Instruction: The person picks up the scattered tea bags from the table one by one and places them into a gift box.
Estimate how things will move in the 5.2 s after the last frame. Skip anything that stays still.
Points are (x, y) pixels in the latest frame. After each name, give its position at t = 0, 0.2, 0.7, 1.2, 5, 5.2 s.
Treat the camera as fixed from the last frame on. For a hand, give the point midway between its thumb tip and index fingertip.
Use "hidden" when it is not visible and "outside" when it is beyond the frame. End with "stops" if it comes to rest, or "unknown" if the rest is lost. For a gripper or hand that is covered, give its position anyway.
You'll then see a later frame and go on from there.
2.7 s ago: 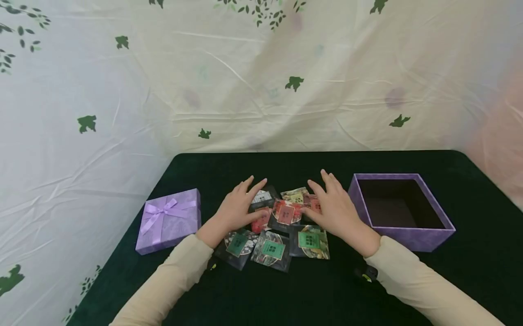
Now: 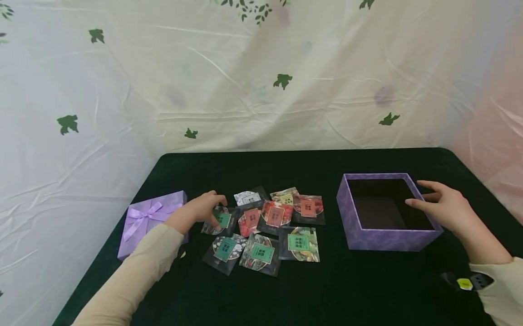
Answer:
green-label tea bag with gray pattern: (220, 221) (220, 220) (218, 221) (214, 218) (298, 197) (303, 196)
left hand: (225, 217) (225, 217) (220, 215) (213, 211) (287, 189) (292, 188)

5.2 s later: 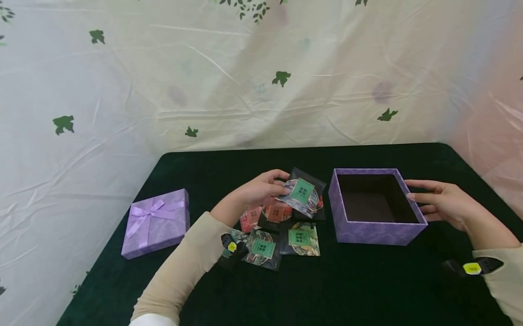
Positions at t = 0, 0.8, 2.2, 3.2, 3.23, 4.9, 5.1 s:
green-label tea bag with gray pattern: (302, 192) (331, 189) (373, 215) stops
left hand: (292, 184) (317, 183) (362, 182) (337, 191) (336, 192) (310, 201) (311, 201)

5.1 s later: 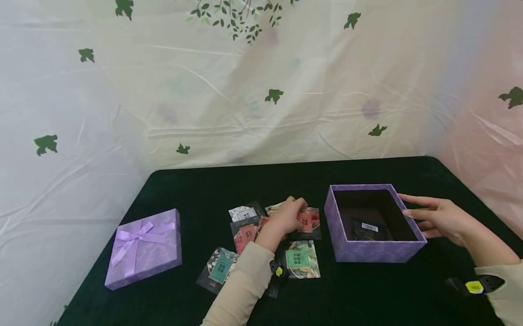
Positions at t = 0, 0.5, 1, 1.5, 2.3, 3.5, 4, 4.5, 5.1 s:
red-label tea bag: (306, 224) (306, 223) (307, 223) (305, 221) (301, 206) (305, 190) (305, 189) (325, 190) (346, 190)
left hand: (306, 216) (304, 213) (306, 213) (302, 207) (293, 193) (292, 182) (292, 181) (310, 180) (330, 179)

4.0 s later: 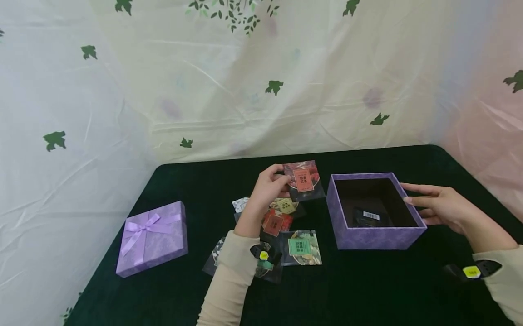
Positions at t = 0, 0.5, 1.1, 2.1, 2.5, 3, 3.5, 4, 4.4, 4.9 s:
red-label tea bag: (304, 180) (324, 181) (344, 181) (369, 197) (360, 218) stops
left hand: (292, 173) (310, 171) (330, 170) (360, 186) (359, 191) (351, 190) (337, 193) (327, 204) (316, 222) (303, 242)

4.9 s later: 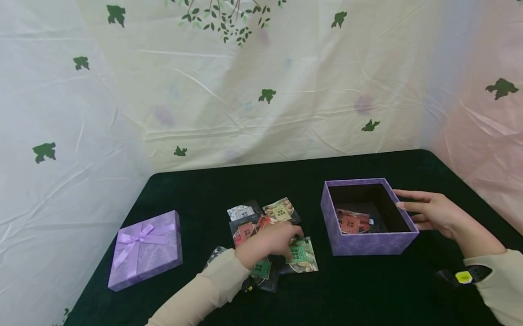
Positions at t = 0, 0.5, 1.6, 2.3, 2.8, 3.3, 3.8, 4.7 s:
green-label tea bag with yellow-green pattern: (299, 255) (299, 256) (295, 262) (293, 267) (291, 263) (299, 252) (304, 244) (321, 216)
left hand: (299, 249) (298, 250) (297, 250) (291, 250) (286, 247) (289, 238) (293, 229) (309, 203)

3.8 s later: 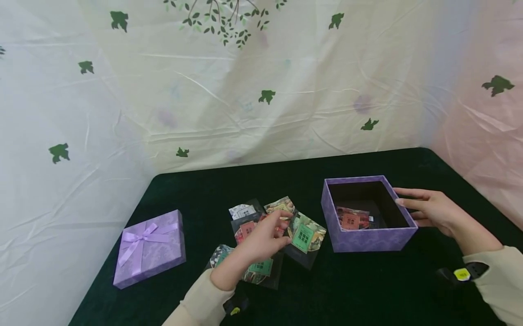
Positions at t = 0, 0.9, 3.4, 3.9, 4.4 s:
green-label tea bag with yellow-green pattern: (303, 239) (319, 212) (357, 220) stops
left hand: (293, 226) (308, 201) (341, 187) (323, 189) (308, 193)

